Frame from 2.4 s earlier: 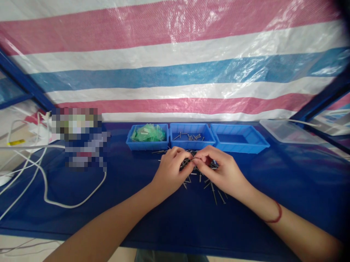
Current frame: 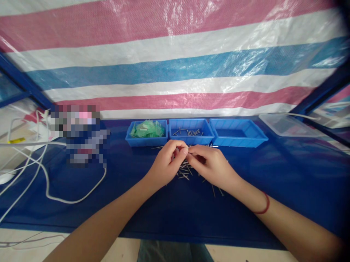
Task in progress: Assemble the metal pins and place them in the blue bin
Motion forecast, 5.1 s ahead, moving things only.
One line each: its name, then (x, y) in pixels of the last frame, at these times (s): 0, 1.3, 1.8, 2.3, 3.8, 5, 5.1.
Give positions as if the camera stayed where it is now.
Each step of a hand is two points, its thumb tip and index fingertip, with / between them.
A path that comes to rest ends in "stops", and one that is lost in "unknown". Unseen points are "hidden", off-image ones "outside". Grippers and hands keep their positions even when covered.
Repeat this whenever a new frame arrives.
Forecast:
thin metal pin: (188, 151) (190, 129) hidden hidden hidden hidden hidden
left hand: (186, 151)/(187, 152) (185, 155)/(187, 149) (183, 167)/(187, 168) (193, 186)/(192, 173) (187, 159)/(187, 162) (182, 149)/(182, 152) (183, 151)/(182, 157)
right hand: (188, 155)/(187, 162) (193, 131)/(196, 132) (196, 142)/(193, 141) (191, 150)/(188, 151) (187, 154)/(183, 153) (187, 153)/(185, 154) (188, 151)/(188, 157)

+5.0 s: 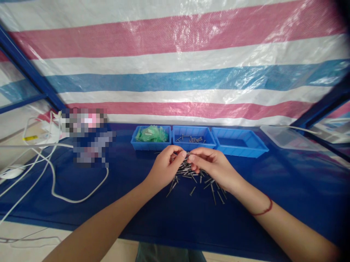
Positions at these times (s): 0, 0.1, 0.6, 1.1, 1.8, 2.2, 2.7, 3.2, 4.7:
thin metal pin: hidden hidden hidden hidden (188, 155) (188, 155) (189, 154) (196, 138) hidden
left hand: (185, 154)/(185, 158) (187, 156)/(185, 163) (185, 165)/(189, 165) (190, 178)/(188, 178) (186, 156)/(187, 153) (187, 157)/(187, 157) (188, 156)/(188, 157) (189, 160)/(190, 152) (188, 158)/(188, 155)
right hand: (190, 158)/(188, 160) (191, 157)/(191, 162) (192, 143)/(195, 139) (194, 155)/(190, 154) (190, 160)/(186, 161) (189, 160)/(186, 162) (189, 159)/(189, 160) (200, 144)/(201, 144) (188, 163)/(192, 173)

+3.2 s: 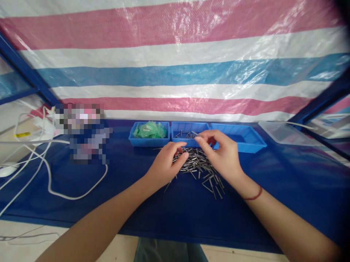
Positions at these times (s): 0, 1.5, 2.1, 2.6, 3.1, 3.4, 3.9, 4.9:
thin metal pin: hidden (188, 151) (188, 150) (191, 146) (196, 136) hidden hidden hidden
left hand: (187, 155)/(188, 147) (187, 154)/(186, 151) (187, 152)/(187, 152) (187, 154)/(186, 148) (186, 157)/(187, 151) (190, 172)/(191, 171) (189, 164)/(187, 165) (187, 156)/(186, 156)
right hand: (198, 139)/(200, 140) (186, 159)/(190, 168) (188, 157)/(185, 160) (195, 145)/(197, 153) (198, 139)/(197, 137) (204, 140)/(200, 139) (199, 150)/(194, 150) (192, 154)/(189, 156)

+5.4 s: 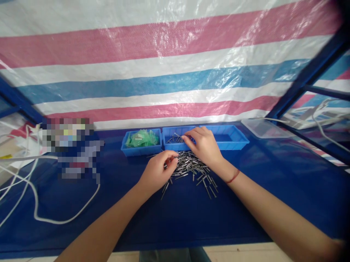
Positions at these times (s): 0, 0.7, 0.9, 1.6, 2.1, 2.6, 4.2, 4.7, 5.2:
thin metal pin: hidden hidden hidden (184, 149) (183, 149) (176, 135) hidden hidden hidden
left hand: (176, 161)/(178, 159) (210, 191)/(214, 187) (217, 196)/(215, 193) (186, 155)/(184, 153) (185, 153)/(186, 153) (170, 140)/(170, 137) (196, 172)/(195, 171) (195, 170)/(194, 171) (184, 151)/(185, 152)
right hand: (185, 138)/(185, 139) (190, 145)/(190, 152) (190, 145)/(190, 152) (186, 149)/(185, 150) (185, 150)/(183, 149) (182, 138)/(182, 139) unknown

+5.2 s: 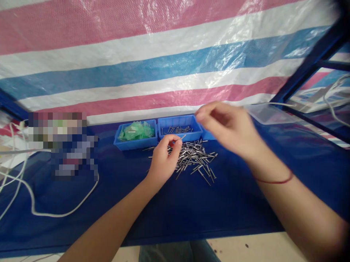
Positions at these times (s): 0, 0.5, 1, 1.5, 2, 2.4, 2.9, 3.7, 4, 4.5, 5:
thin metal pin: (183, 137) (179, 137) (176, 134) hidden hidden hidden hidden hidden hidden hidden hidden
thin metal pin: hidden hidden hidden hidden hidden hidden (177, 140) (179, 139) (179, 138) (179, 129) hidden
left hand: (180, 142)/(181, 143) (181, 142)/(181, 140) (177, 140)/(178, 140) (199, 166)/(202, 163) (192, 159)/(190, 159) (196, 165)/(195, 161) (182, 144)/(182, 144) (181, 144)/(181, 143) (178, 141)/(177, 141) (179, 141)/(178, 139) (203, 172)/(201, 168)

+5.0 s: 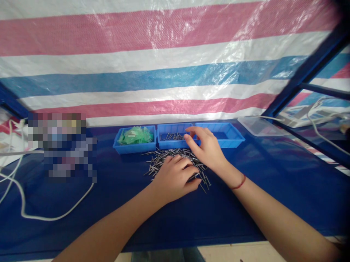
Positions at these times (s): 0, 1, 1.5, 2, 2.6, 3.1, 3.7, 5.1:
left hand: (199, 178)/(197, 174) (176, 150)/(177, 153) (174, 149)/(175, 152) (175, 147)/(175, 147) (183, 160)/(186, 161) (184, 171)/(182, 172) (179, 155)/(179, 158) (175, 147)/(173, 149)
right hand: (186, 137)/(185, 132) (182, 147)/(181, 148) (179, 147)/(181, 149) (179, 146)/(178, 147) (189, 133)/(189, 135) (187, 140)/(183, 141) (182, 146)/(180, 149) (179, 148)/(176, 151)

